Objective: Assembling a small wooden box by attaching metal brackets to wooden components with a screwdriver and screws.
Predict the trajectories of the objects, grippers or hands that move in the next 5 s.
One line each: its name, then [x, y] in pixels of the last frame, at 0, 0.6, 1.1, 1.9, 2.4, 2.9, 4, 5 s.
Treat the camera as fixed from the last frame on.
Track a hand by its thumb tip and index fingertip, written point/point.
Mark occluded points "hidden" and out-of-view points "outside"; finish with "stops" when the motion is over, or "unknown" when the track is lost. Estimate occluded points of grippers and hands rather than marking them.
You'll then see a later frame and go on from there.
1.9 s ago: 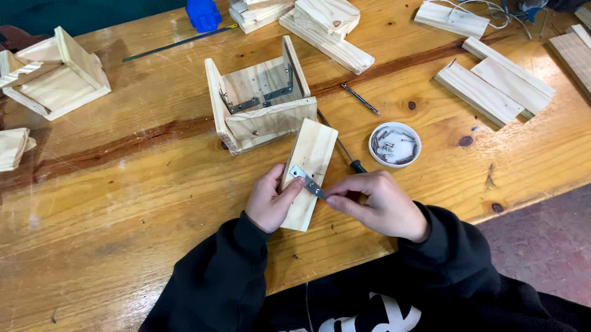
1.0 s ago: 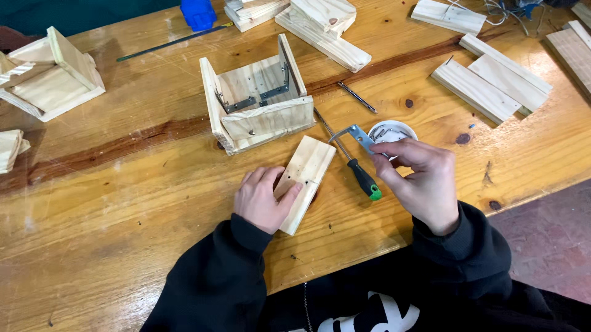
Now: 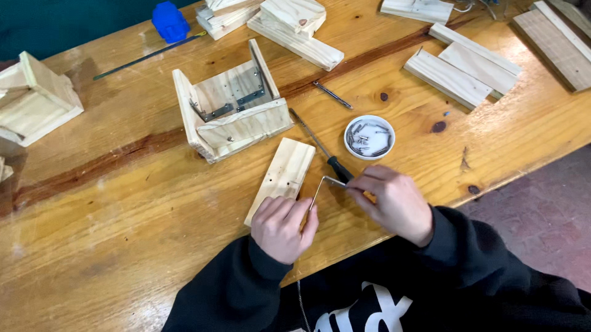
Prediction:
wooden plank with two holes: [280, 183] [283, 186] [313, 184] [410, 88] [405, 102] [389, 105] stops
metal L-bracket: [324, 179] [316, 196] [330, 194] [330, 194] [330, 194] [330, 194] [321, 194] [405, 152]
left hand: [317, 207]/[312, 201] [285, 217]/[267, 191] [298, 212]/[296, 196] [365, 185]/[356, 142] [365, 191]/[356, 151] [357, 191]/[345, 153] [312, 220]/[300, 227] [381, 187]/[380, 184]
right hand: [351, 191]/[349, 190] [346, 202]/[345, 202] [361, 183]/[347, 155] [414, 143]/[448, 111] [406, 146]/[436, 122] [390, 147]/[417, 124] [342, 206]/[352, 209] [431, 165]/[428, 161]

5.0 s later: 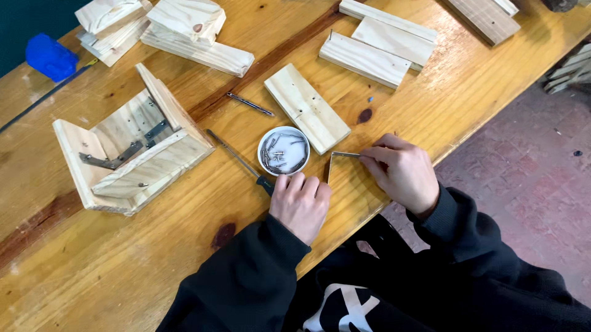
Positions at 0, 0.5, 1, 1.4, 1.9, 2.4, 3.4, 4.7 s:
metal L-bracket: [333, 154] [326, 160] [241, 243] stops
three-sided wooden box with brackets: [131, 146] [131, 146] [131, 146] [138, 134] [122, 176] [133, 230] [159, 238] [190, 213]
left hand: [320, 194]/[318, 192] [299, 207]/[293, 219] [182, 224]/[171, 221] [158, 177]/[124, 164] [171, 206]/[157, 210] [186, 278]/[160, 235] [208, 224]/[208, 201] [266, 256]/[215, 225]
right hand: [365, 159]/[362, 155] [365, 165]/[368, 150] [260, 211]/[260, 196] [228, 242]/[228, 228] [236, 237]/[235, 222] [237, 246]/[237, 230] [235, 269]/[232, 232] [282, 216]/[278, 178]

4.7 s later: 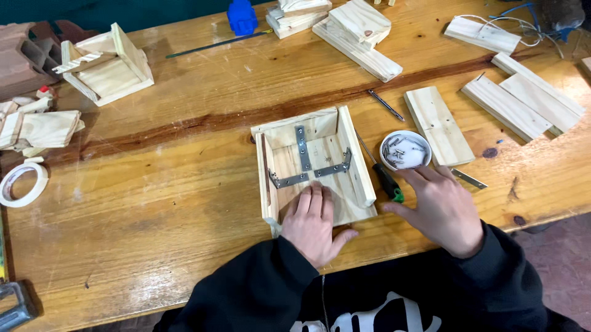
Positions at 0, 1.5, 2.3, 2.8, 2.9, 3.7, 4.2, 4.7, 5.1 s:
three-sided wooden box with brackets: [314, 170] [318, 181] stops
green and black screwdriver: [376, 167] [354, 142] [344, 148] [352, 147] [351, 147] [336, 144] [338, 144] [333, 144] [330, 146]
small metal screw: [318, 173] [318, 173] [318, 173] [319, 186] stops
right hand: [388, 206]/[397, 174] [356, 125]/[387, 99] [337, 132]/[376, 108] [334, 125]/[384, 99] [331, 133]/[376, 102] [345, 122]/[342, 91] [349, 119]/[346, 88] [341, 119]/[342, 90] [349, 124]/[341, 96]

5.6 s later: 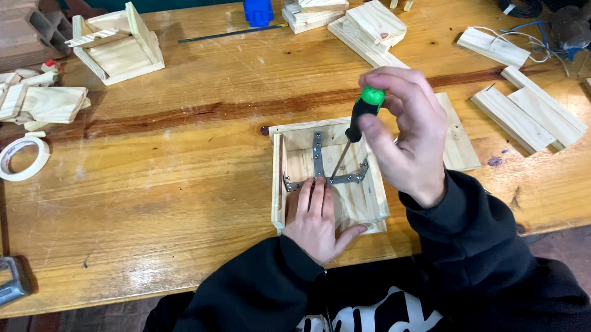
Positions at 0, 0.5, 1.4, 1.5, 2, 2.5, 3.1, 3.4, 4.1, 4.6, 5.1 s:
green and black screwdriver: [354, 134] [348, 134] [351, 124] [361, 126] [437, 150] [401, 180] [390, 177] stops
small metal screw: [331, 181] [330, 180] [331, 179] [333, 180] hidden hidden [372, 188] [383, 200] [396, 186] [420, 157] [424, 161]
left hand: [367, 228]/[327, 186] [366, 228]/[327, 185] [367, 229]/[328, 185] [368, 229]/[329, 184] [326, 191]/[334, 171] [338, 177]/[339, 172] [369, 196]/[371, 194] [385, 205]/[382, 198] [373, 197]/[376, 190] [350, 197]/[352, 190] [350, 197]/[353, 190]
right hand: [366, 112]/[369, 84] [346, 114]/[364, 80] [368, 109]/[371, 63] [382, 114]/[388, 64] [451, 182]/[474, 202] [405, 205]/[425, 213] [408, 199]/[409, 196] [382, 194]/[377, 193] [402, 187]/[400, 187] [424, 158]/[424, 157] [425, 159]/[424, 157]

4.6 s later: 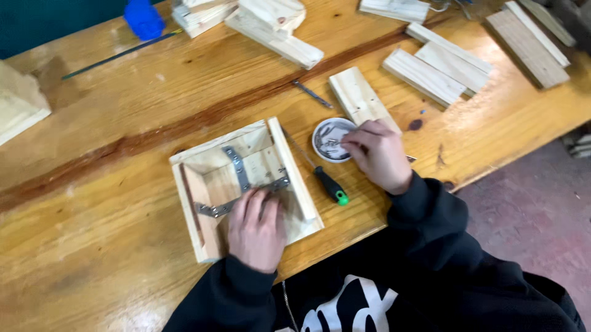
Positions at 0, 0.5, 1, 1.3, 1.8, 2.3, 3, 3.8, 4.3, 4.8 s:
green and black screwdriver: [318, 171] [318, 171] [318, 172] [325, 151] [330, 127] [272, 152] [266, 153] [264, 163] [262, 160] [262, 154]
right hand: [341, 141]/[342, 140] [345, 141]/[344, 140] [325, 196]/[329, 176] [338, 167]/[341, 153] [367, 119]/[419, 90] [276, 147]/[288, 105] [283, 133]/[262, 102] [257, 148]/[263, 128] [280, 133]/[270, 115] [283, 122]/[268, 108]

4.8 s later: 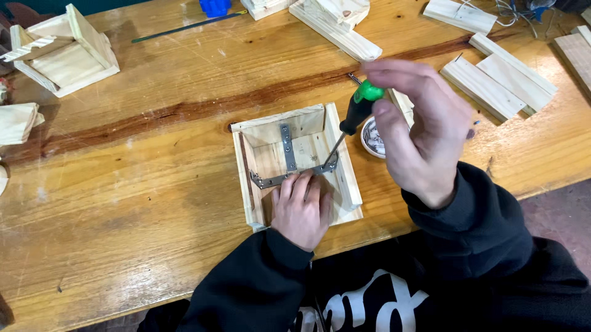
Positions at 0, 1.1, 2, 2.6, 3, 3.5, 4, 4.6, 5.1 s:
green and black screwdriver: [348, 126] [350, 123] [344, 120] [417, 140] [385, 150] [364, 164] stops
left hand: [328, 194]/[318, 181] [329, 194]/[318, 182] [328, 195]/[318, 181] [321, 188]/[325, 164] [316, 180]/[321, 168] [317, 174]/[318, 167] [314, 171]/[317, 167] [319, 174]/[320, 167] [333, 166]/[321, 166]
right hand: [383, 96]/[369, 81] [381, 97]/[372, 74] [346, 110]/[364, 66] [426, 165]/[494, 174] [382, 168]/[414, 181] [363, 183]/[378, 172] stops

